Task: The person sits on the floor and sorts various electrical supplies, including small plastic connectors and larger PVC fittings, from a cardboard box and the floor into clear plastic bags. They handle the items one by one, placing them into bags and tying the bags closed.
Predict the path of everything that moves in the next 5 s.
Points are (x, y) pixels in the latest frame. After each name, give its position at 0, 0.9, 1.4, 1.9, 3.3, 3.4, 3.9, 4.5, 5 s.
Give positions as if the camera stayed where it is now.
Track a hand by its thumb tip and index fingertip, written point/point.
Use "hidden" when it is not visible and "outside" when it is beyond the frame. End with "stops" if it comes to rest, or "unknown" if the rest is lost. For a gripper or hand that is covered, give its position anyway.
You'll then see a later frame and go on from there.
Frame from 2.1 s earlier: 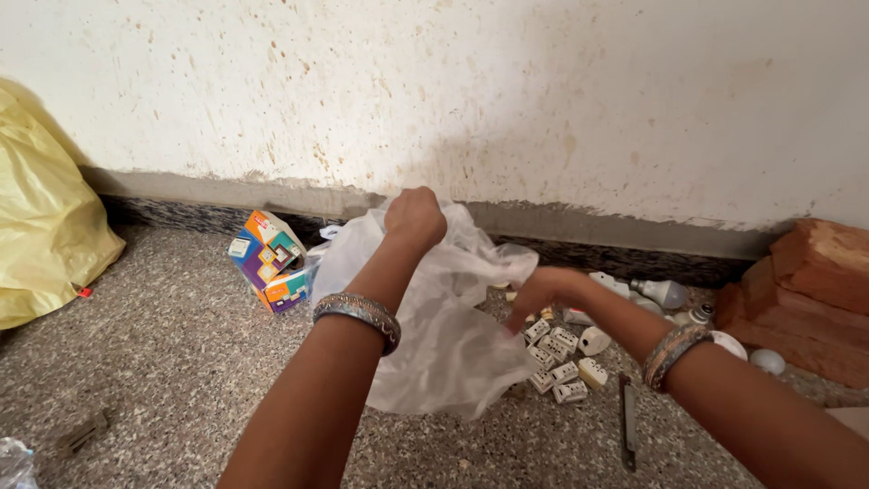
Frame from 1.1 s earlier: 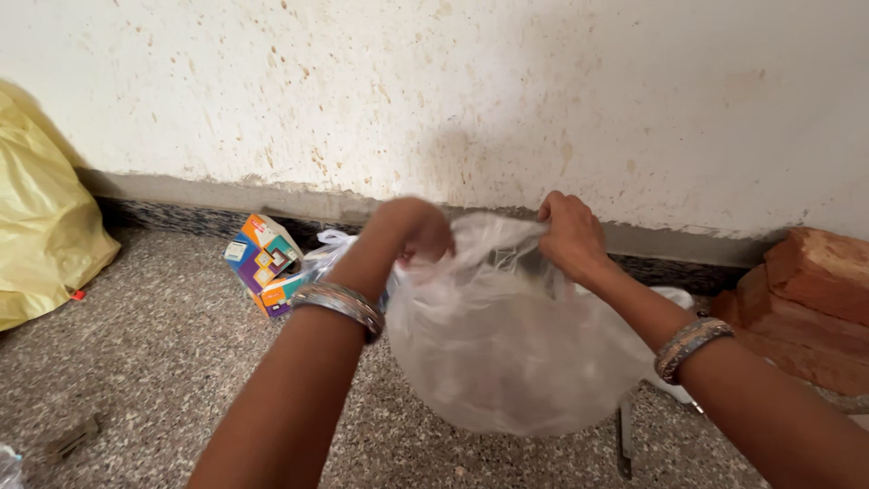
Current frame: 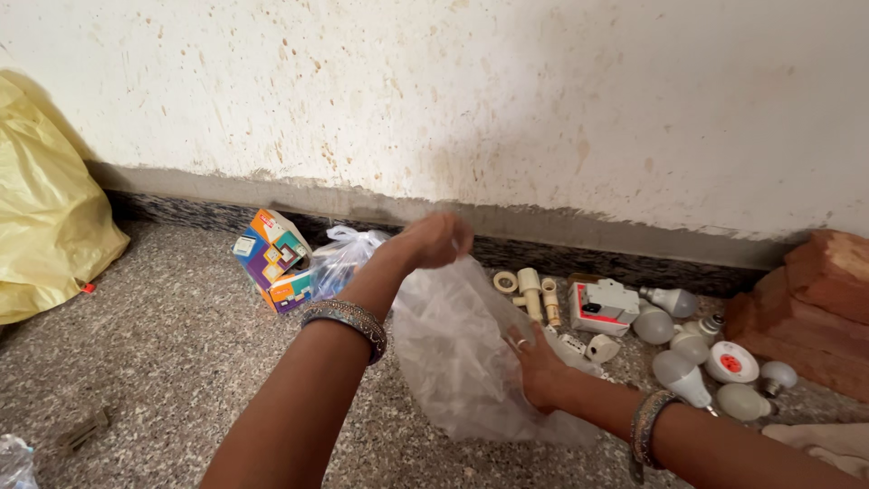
clear plastic bag: (468, 350) (502, 343) (510, 343) (498, 345) (472, 350) (471, 351) (464, 349) (457, 358) (455, 348)
grey circuit breaker: (611, 300) (611, 300) (600, 292) (578, 240) (495, 318) (490, 313) (468, 322) (452, 340) (453, 340)
left hand: (445, 253)/(459, 258) (447, 302)/(465, 248) (465, 286)/(489, 278) (460, 292)/(470, 286) (404, 318)/(432, 274) (395, 333)/(432, 278) (398, 320)/(423, 290) (394, 353)/(421, 291) (399, 335)/(424, 289)
right hand: (532, 393)/(517, 367) (600, 303)/(596, 272) (611, 315)/(609, 277) (582, 268)/(594, 224) (499, 340)/(508, 303) (489, 335)/(500, 300) (468, 344)/(475, 306) (453, 347)/(456, 313) (440, 407)/(434, 386)

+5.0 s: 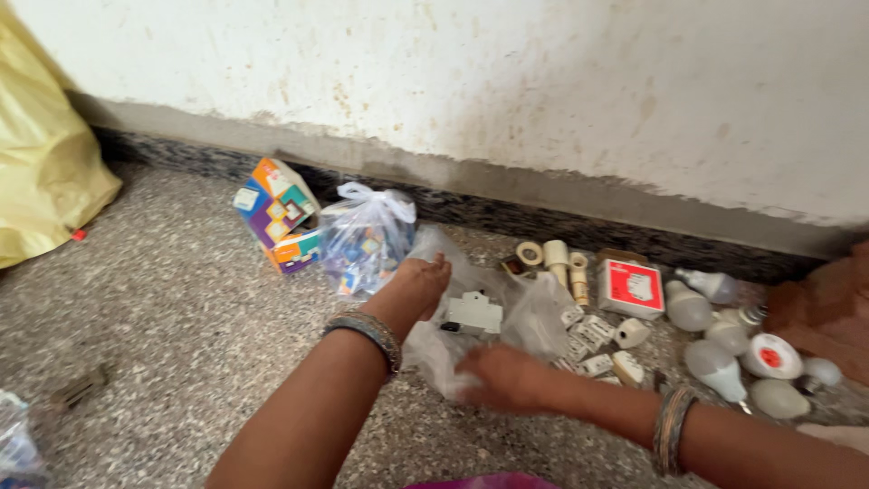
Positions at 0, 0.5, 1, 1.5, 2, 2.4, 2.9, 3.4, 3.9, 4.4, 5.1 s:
clear plastic bag: (482, 329) (491, 335) (491, 333) (494, 336) (483, 347) (478, 336) (472, 322) (471, 336) (488, 336) stops
red and white cardboard box: (631, 288) (631, 288) (640, 281) (635, 241) (488, 314) (447, 328) (410, 332) stops
large cream PVC valve fitting: (557, 264) (557, 264) (557, 264) (557, 264) (557, 264) (557, 264) (557, 264) (557, 264) (557, 264) (564, 263) (545, 240)
left hand: (419, 310)/(448, 261) (426, 308)/(447, 279) (427, 306)/(452, 276) (424, 294)/(441, 275) (421, 274)/(428, 268) (420, 284)/(430, 272) (398, 294)/(413, 270) (399, 298)/(417, 266) (409, 292)/(430, 255) (409, 286)/(427, 256) (407, 279)/(419, 264)
right hand: (465, 395)/(459, 370) (636, 298)/(630, 257) (649, 316)/(640, 263) (637, 286)/(637, 211) (512, 316)/(476, 284) (474, 349)/(446, 293) (438, 354)/(408, 336) (530, 402)/(538, 352) (545, 297)/(561, 307) (559, 298)/(575, 276) (554, 266)/(556, 261)

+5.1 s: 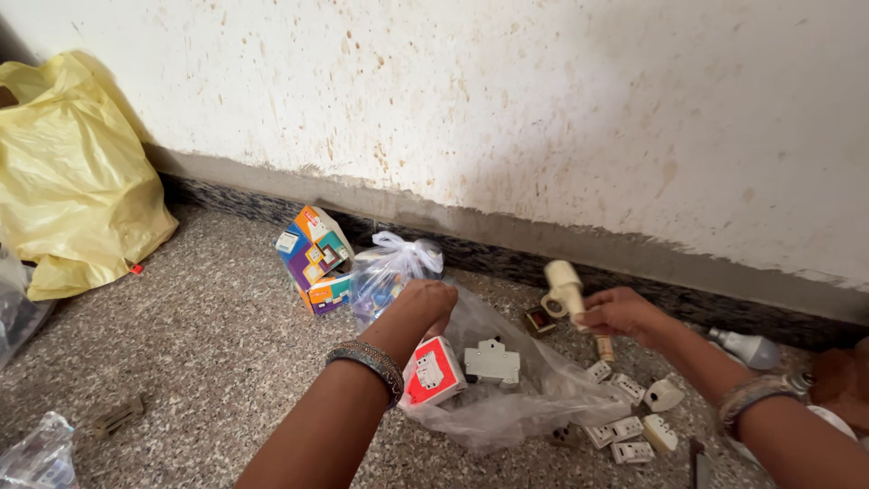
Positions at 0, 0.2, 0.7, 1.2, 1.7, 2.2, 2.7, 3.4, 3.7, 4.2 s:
large cream PVC valve fitting: (566, 293) (528, 319) (467, 342) stops
slim cream PVC tee fitting: (604, 344) (604, 344) (604, 344) (596, 332) (592, 325) (593, 319) (489, 347) (492, 396) stops
small white tape roll: (553, 306) (553, 306) (553, 306) (553, 306) (553, 306) (553, 306) (553, 306) (553, 306) (556, 306) (570, 313)
left hand: (428, 323)/(439, 309) (431, 319)/(441, 309) (441, 311)/(466, 279) (434, 312)/(460, 276) (435, 317)/(457, 281) (433, 316)/(456, 280) (435, 317)/(463, 276) (436, 316)/(465, 279) stops
right hand: (575, 319)/(578, 313) (564, 349)/(549, 332) (486, 360)/(484, 343) (543, 316)/(542, 309) (598, 353)/(612, 344) (596, 344)/(603, 345) (518, 368)/(516, 357) (495, 387)/(518, 372) (560, 302)/(564, 299) (577, 329)/(571, 313)

